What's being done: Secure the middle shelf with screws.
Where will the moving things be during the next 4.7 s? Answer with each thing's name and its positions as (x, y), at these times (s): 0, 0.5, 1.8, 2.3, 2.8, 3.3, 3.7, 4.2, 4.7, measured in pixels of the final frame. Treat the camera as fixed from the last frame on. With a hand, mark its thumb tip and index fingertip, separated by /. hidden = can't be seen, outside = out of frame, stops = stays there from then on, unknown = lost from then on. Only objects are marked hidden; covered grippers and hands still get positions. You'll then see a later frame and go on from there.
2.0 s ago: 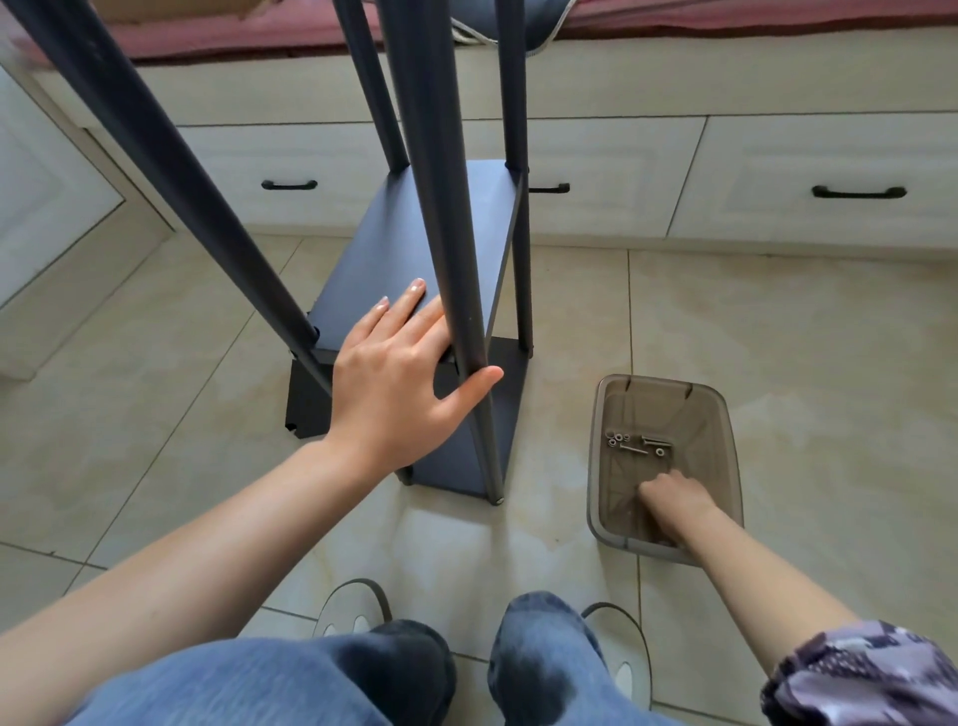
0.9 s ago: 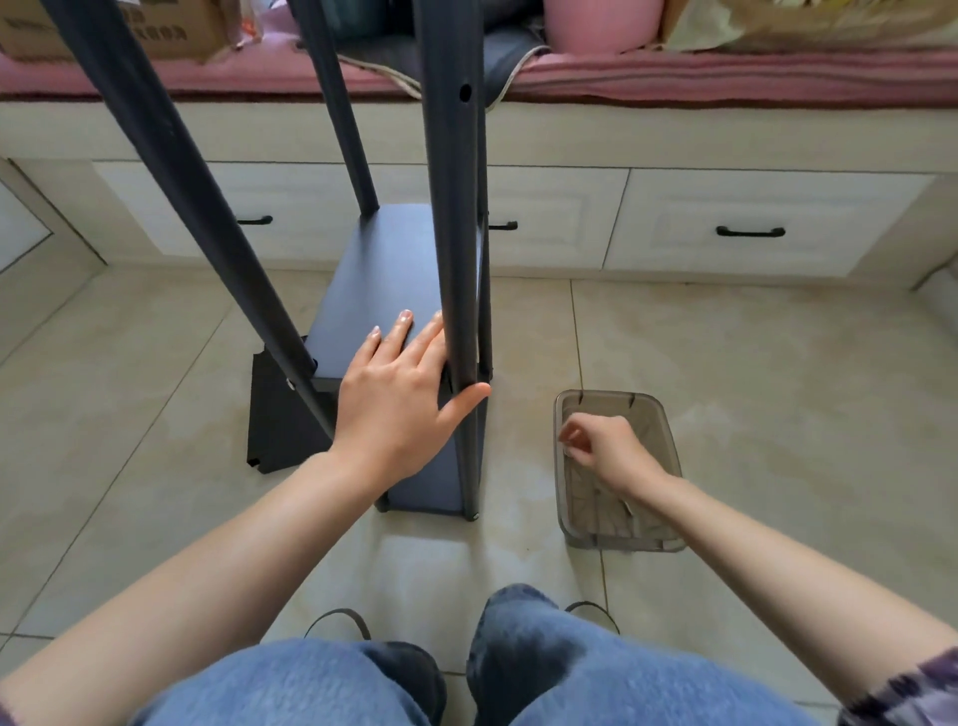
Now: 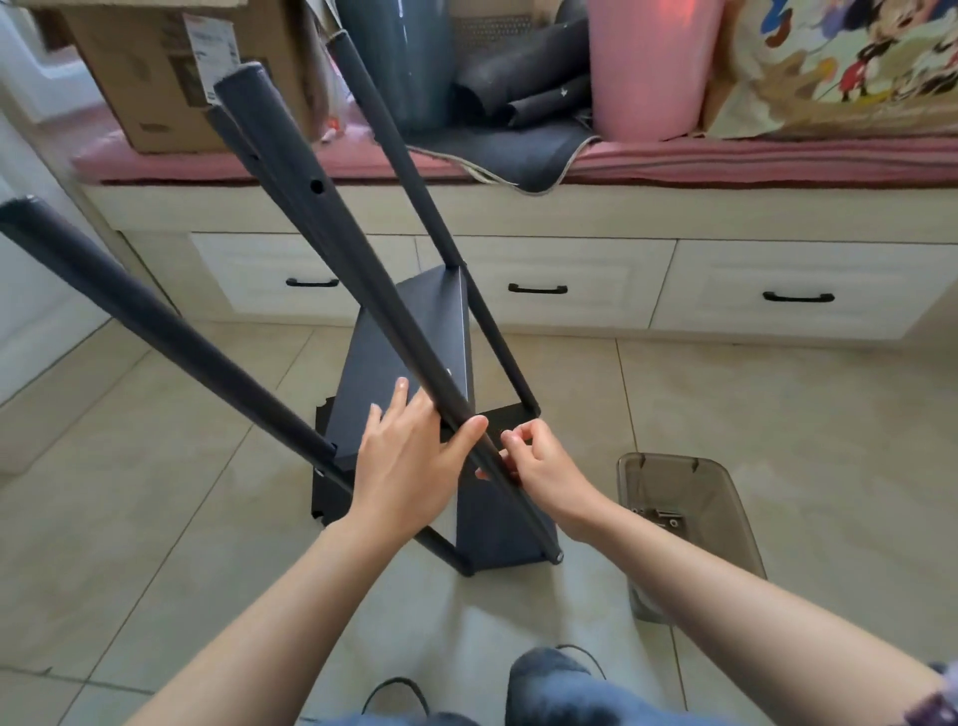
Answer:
black four-post shelf rack: (407, 359) (334, 373) (290, 519) (296, 528) (304, 537) (299, 535) (293, 536) stops
left hand: (482, 415)/(454, 383) (371, 413)/(349, 369) (284, 610)/(283, 572) (293, 635)/(292, 604) (298, 649)/(307, 642) (294, 657)/(218, 652) (287, 652)/(238, 618) (287, 653)/(274, 643) (297, 648)/(279, 594)
right hand: (503, 431)/(505, 446) (438, 428)/(439, 437) (377, 537)/(388, 545) (366, 563)/(378, 573) (357, 589)/(347, 590) (313, 609)/(304, 627) (298, 605)/(302, 622) (268, 584)/(306, 579) (280, 575)/(317, 572)

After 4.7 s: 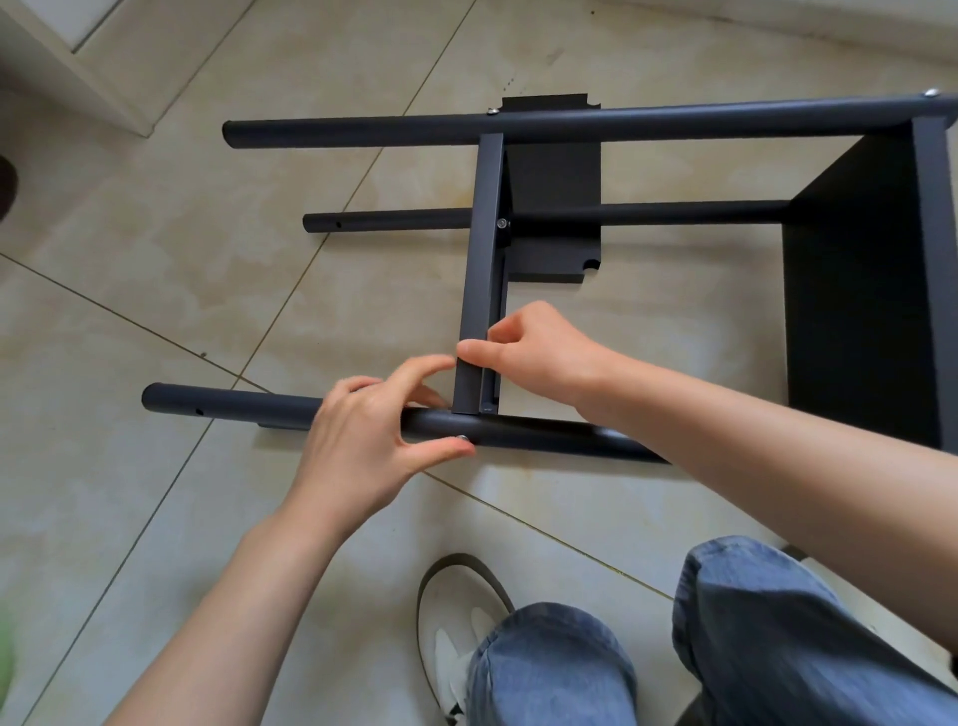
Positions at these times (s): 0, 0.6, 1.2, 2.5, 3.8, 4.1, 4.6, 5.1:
black four-post shelf rack: (484, 281) (488, 278) (502, 286) stops
small silver nut: hidden hidden (505, 422) (524, 409) hidden hidden hidden hidden
left hand: (486, 450)/(455, 366) (476, 448)/(489, 319) (501, 465)/(507, 336) (510, 471)/(516, 337) (512, 475)/(518, 340) (516, 478)/(516, 342) (509, 459)/(508, 336) (510, 462)/(513, 334)
right hand: (457, 341)/(514, 354) (502, 380)/(501, 398) (497, 419)/(499, 423) (529, 407)/(508, 406) (499, 418)/(499, 433) (501, 424)/(523, 427) stops

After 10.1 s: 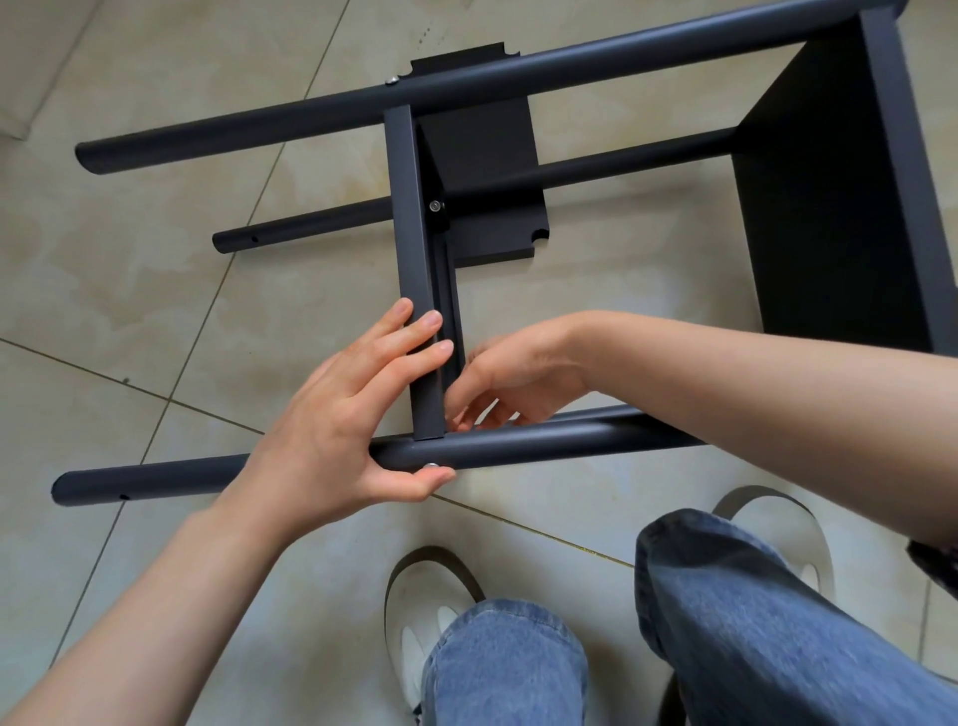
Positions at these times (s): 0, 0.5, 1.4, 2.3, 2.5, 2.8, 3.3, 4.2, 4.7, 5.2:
black four-post shelf rack: (422, 278) (422, 278) (419, 276) (415, 264) (404, 235) (385, 122) hidden hidden hidden hidden
left hand: (451, 465)/(446, 341) (453, 464)/(446, 341) (454, 470)/(444, 332) (404, 455)/(367, 453) (383, 432)/(337, 429) (303, 322)/(241, 266) unknown
right hand: (444, 423)/(456, 431) (445, 423)/(439, 427) (448, 396)/(449, 400) (399, 354)/(417, 348) (384, 322)/(406, 313) (365, 214)/(390, 192) outside/(470, 2) unknown

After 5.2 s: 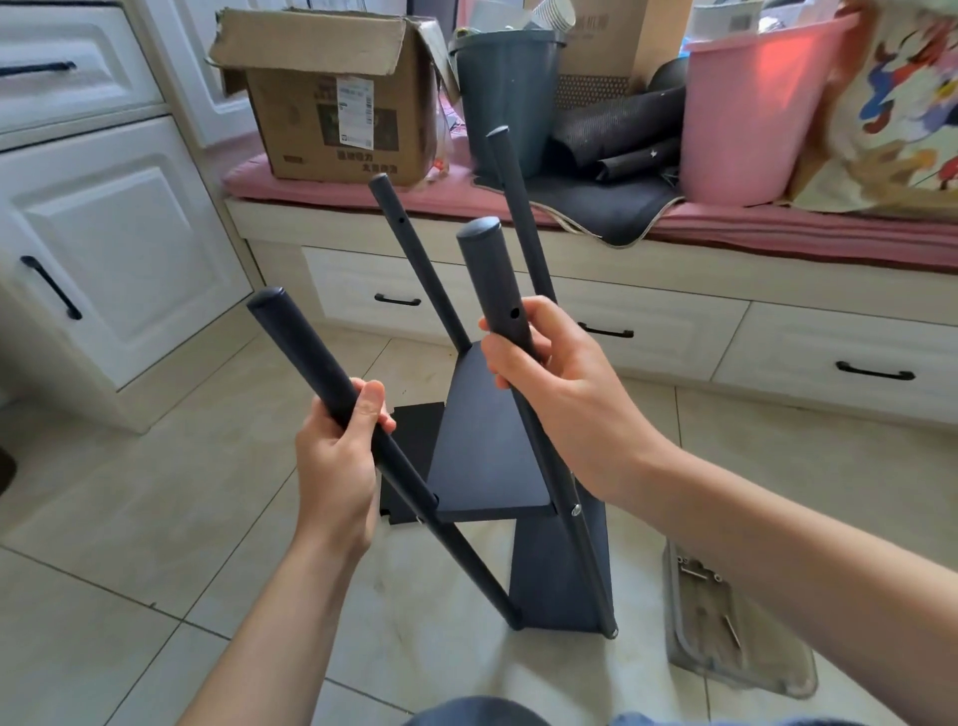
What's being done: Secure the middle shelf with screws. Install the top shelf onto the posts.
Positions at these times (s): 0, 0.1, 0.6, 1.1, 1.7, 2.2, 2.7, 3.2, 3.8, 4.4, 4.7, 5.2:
black four-post shelf rack: (491, 442) (486, 439) (535, 425) (558, 417) (575, 412) (568, 415) (575, 408) stops
black shelf panel with notched corners: (415, 449) (415, 449) (415, 449) (415, 449) (415, 449) (415, 449) (415, 449) (415, 449) (415, 449) (415, 449) (415, 449) (397, 458)
left hand: (374, 381)/(373, 392) (379, 380)/(375, 397) (549, 407)/(533, 417) (662, 435)/(642, 404) (535, 389)/(509, 385) (475, 299)/(460, 276) (465, 332)/(463, 311) (475, 360)/(467, 340) (394, 455)/(401, 441) (336, 529)/(343, 527) (361, 527)/(362, 526) (365, 509)/(342, 496)
right hand: (484, 339)/(481, 331) (492, 336)/(487, 330) (662, 314)/(666, 330) (749, 366)/(754, 314) (693, 382)/(715, 355) (698, 378)/(715, 358) (760, 338)/(769, 318) (770, 348)/(772, 334) (605, 460)/(614, 441) (397, 522)/(402, 525) (410, 525)/(412, 523) (427, 509)/(442, 510)

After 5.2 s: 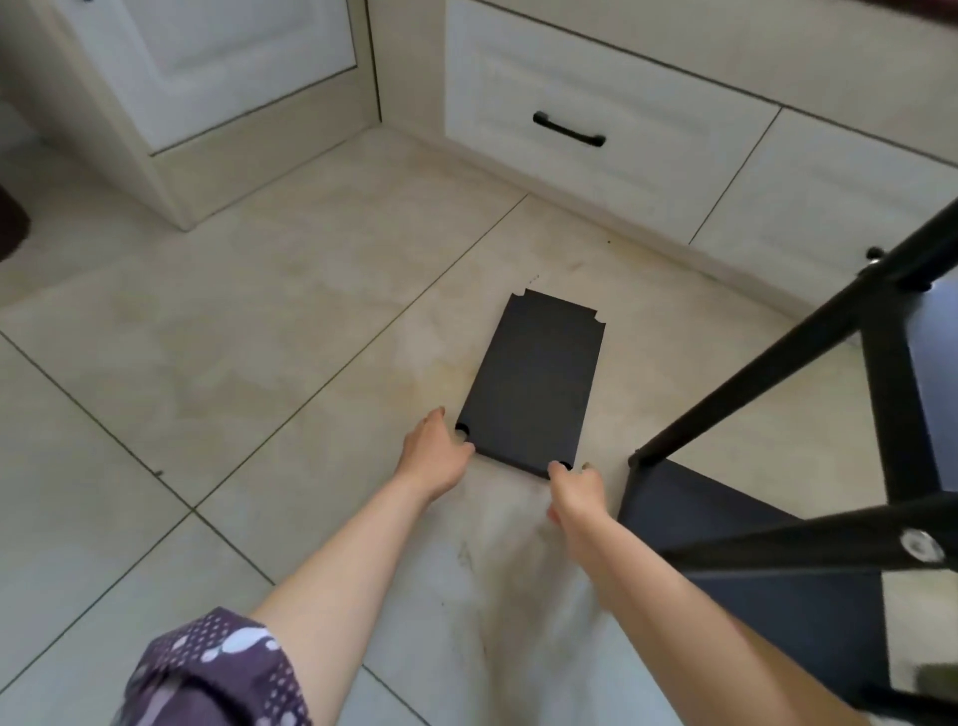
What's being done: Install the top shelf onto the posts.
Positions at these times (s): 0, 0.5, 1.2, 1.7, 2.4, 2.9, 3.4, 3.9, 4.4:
black shelf panel with notched corners: (533, 382) (518, 396) (488, 427) (451, 461) hidden hidden hidden hidden hidden
left hand: (466, 440)/(433, 406) (455, 441)/(440, 432) (430, 424)/(431, 445) (311, 439)/(346, 478) unknown
right hand: (552, 467)/(566, 470) (540, 471)/(562, 477) (539, 500)/(543, 495) (688, 636)/(670, 604) unknown

